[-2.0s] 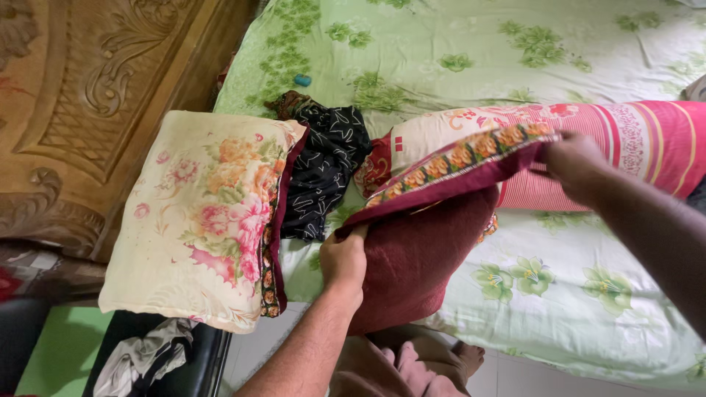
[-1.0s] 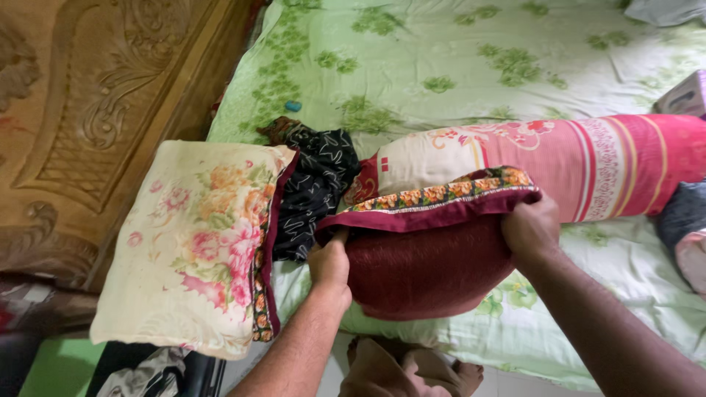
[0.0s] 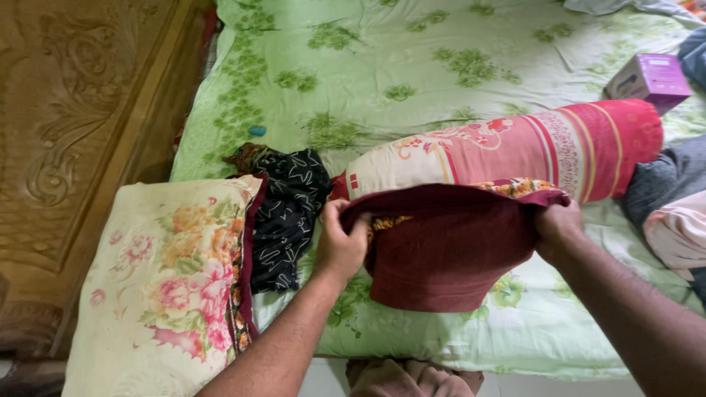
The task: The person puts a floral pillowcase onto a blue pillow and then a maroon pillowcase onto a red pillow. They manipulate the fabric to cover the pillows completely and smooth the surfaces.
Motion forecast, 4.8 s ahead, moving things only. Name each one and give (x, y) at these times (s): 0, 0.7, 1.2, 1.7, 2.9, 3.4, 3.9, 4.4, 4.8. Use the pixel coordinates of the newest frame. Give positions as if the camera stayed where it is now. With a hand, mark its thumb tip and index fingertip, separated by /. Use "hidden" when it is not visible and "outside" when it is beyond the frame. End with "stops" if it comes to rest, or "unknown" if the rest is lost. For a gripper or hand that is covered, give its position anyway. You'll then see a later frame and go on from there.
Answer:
dark red pillow: (441, 256) (456, 297) (443, 280) (453, 281) (443, 297) (385, 278) (442, 290) (390, 279) (463, 288)
maroon floral pillowcase: (452, 198) (460, 236) (449, 216) (395, 223) (392, 227) (420, 226) (406, 215) (429, 227) (447, 221)
left hand: (368, 214)/(355, 205) (398, 285)/(396, 286) (443, 269)/(405, 245) (445, 237)/(457, 213) (481, 245)/(474, 240) (492, 270)/(478, 268) (484, 228)/(474, 231) (493, 274)/(483, 268) (457, 276)/(463, 247)
right hand: (532, 196)/(534, 186) (555, 208)/(545, 199) (502, 232)/(501, 212) (474, 254)/(485, 222) (425, 257)/(427, 242) (473, 222)/(450, 221) (457, 227)/(439, 224) (480, 240)/(466, 215) (454, 266)/(473, 206)

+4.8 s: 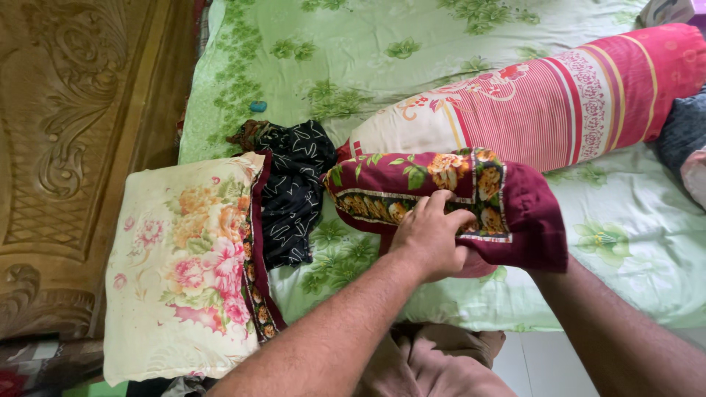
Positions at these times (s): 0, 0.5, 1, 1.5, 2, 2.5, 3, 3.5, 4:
dark red pillow: (469, 267) (408, 251) (422, 247) (428, 239) (429, 237) (437, 238) (462, 242) (485, 280) (496, 268)
maroon floral pillowcase: (452, 193) (457, 215) (458, 203) (453, 191) (505, 192) (514, 199) (516, 171) (430, 170) (437, 179)
left hand: (466, 252)/(473, 220) (364, 188)/(338, 199) (388, 190)/(388, 188) (363, 190)/(368, 181) (438, 195)/(433, 169) (454, 192)/(449, 174) (464, 178)/(460, 182) (469, 181)/(459, 199) (463, 239)/(416, 216)
right hand: (459, 242)/(478, 175) (477, 249)/(494, 185) (478, 252)/(497, 189) (484, 210)/(520, 167) (566, 226)/(581, 195) (574, 225)/(573, 212) (483, 238)/(575, 191) (460, 211)/(470, 165) (483, 193)/(476, 178)

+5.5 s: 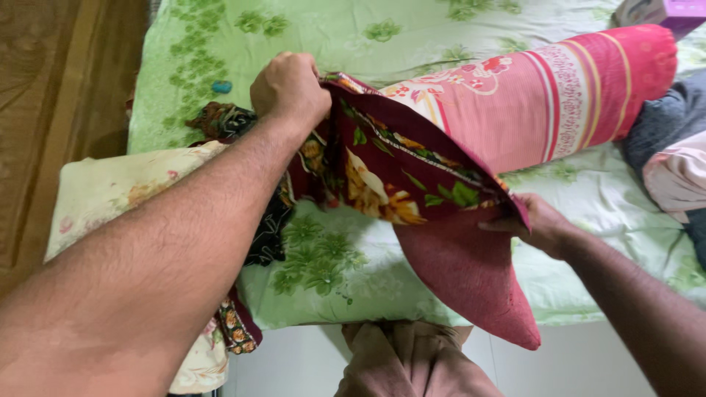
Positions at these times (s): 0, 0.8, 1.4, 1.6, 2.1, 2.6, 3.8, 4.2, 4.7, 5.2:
dark red pillow: (463, 265) (477, 263) (474, 256) (471, 249) (473, 265) (513, 256) (514, 242) (507, 220) (470, 251) (451, 280)
maroon floral pillowcase: (397, 165) (447, 167) (442, 149) (429, 152) (433, 145) (493, 62) outside (475, 5) (439, 116) (434, 169)
left hand: (311, 91)/(314, 87) (436, 205)/(444, 170) (472, 167)/(472, 166) (476, 173)/(477, 171) (495, 187)/(503, 181) (463, 119)/(461, 105) (354, 116)/(387, 118) (347, 66)/(391, 85) (355, 148)/(370, 161) (341, 206)/(358, 210)
right hand: (485, 227)/(479, 214) (506, 224)/(500, 205) (496, 207)/(517, 196) (469, 233)/(508, 218) (494, 216)/(494, 206) (558, 170)/(575, 166) outside outside/(674, 117) (579, 198)/(556, 193) (552, 251)/(534, 254)

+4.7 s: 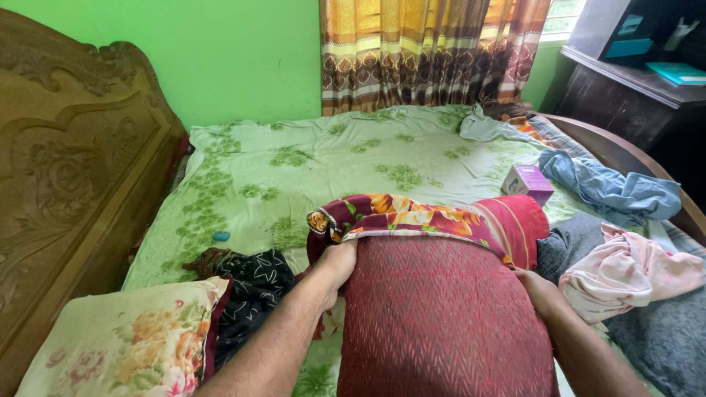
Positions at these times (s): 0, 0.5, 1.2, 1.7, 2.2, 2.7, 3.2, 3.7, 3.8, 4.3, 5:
dark red pillow: (441, 314) (433, 344) outside outside outside (428, 345) (422, 331) (413, 311) (410, 311) (405, 294) (415, 263)
maroon floral pillowcase: (403, 221) (404, 257) (394, 340) (399, 345) (389, 336) (402, 295) (415, 392) (421, 368) (420, 362) (425, 334) (413, 301)
left hand: (356, 234)/(363, 248) (341, 287)/(352, 294) (341, 385)/(354, 386) (343, 381)/outside (333, 352)/(361, 360) (345, 310)/(357, 311) (338, 294)/(350, 302) (329, 282)/(337, 293) (324, 273)/(333, 283) (316, 250)/(329, 256) (304, 201)/(314, 206)
right hand: (503, 272)/(489, 272) (497, 309)/(487, 317) (508, 382)/(494, 393) (493, 381)/outside (480, 377)/outside (488, 332)/(475, 340) (493, 318)/(499, 325) (490, 288)/(502, 298) (496, 282)/(503, 291) (508, 268)/(512, 277) (540, 215)/(536, 223)

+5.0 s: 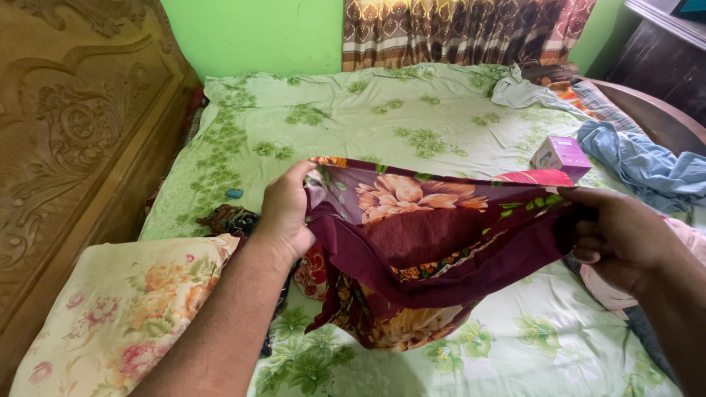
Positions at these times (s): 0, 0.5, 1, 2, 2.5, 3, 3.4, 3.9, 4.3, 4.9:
dark red pillow: (425, 237) (404, 254) hidden hidden hidden hidden hidden hidden hidden hidden
maroon floral pillowcase: (419, 276) (421, 291) (424, 276) (434, 289) (448, 330) (412, 317) (410, 293) (409, 285) (400, 293) (398, 295)
left hand: (311, 164)/(322, 169) (304, 233)/(291, 239) (373, 305)/(356, 278) (414, 354)/(401, 328) (331, 325)/(324, 309) (338, 240)/(338, 234) (357, 258)/(346, 252) (375, 310)/(357, 301) (356, 330)/(342, 310) (354, 309)/(350, 317)
right hand: (572, 196)/(566, 204) (558, 253)/(564, 260) (530, 277)/(537, 283) (514, 310)/(516, 308) (592, 300)/(589, 303) (517, 239)/(513, 244) (500, 239)/(493, 238) (464, 308)/(463, 305) (456, 316)/(463, 306) (442, 304)/(447, 309)

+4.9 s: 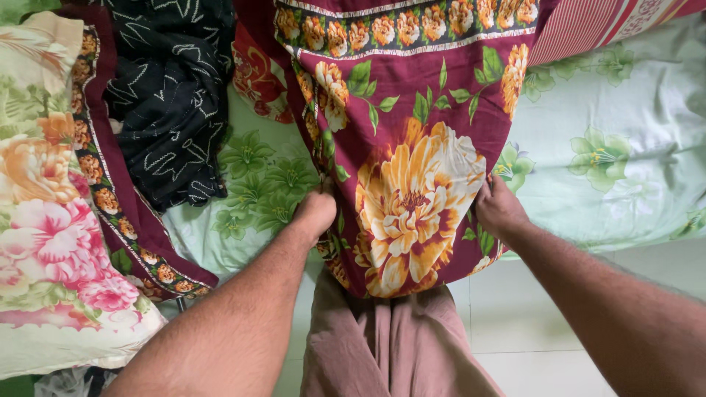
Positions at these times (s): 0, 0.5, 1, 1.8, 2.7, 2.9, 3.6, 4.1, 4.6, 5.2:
maroon floral pillowcase: (408, 160) (414, 172) (430, 175) (618, 210) hidden hidden hidden outside outside outside
left hand: (331, 182)/(329, 185) (331, 192)/(330, 192) (392, 90)/(378, 102) outside unknown
right hand: (480, 184)/(484, 185) (500, 209)/(499, 224) (481, 119)/(489, 129) outside unknown

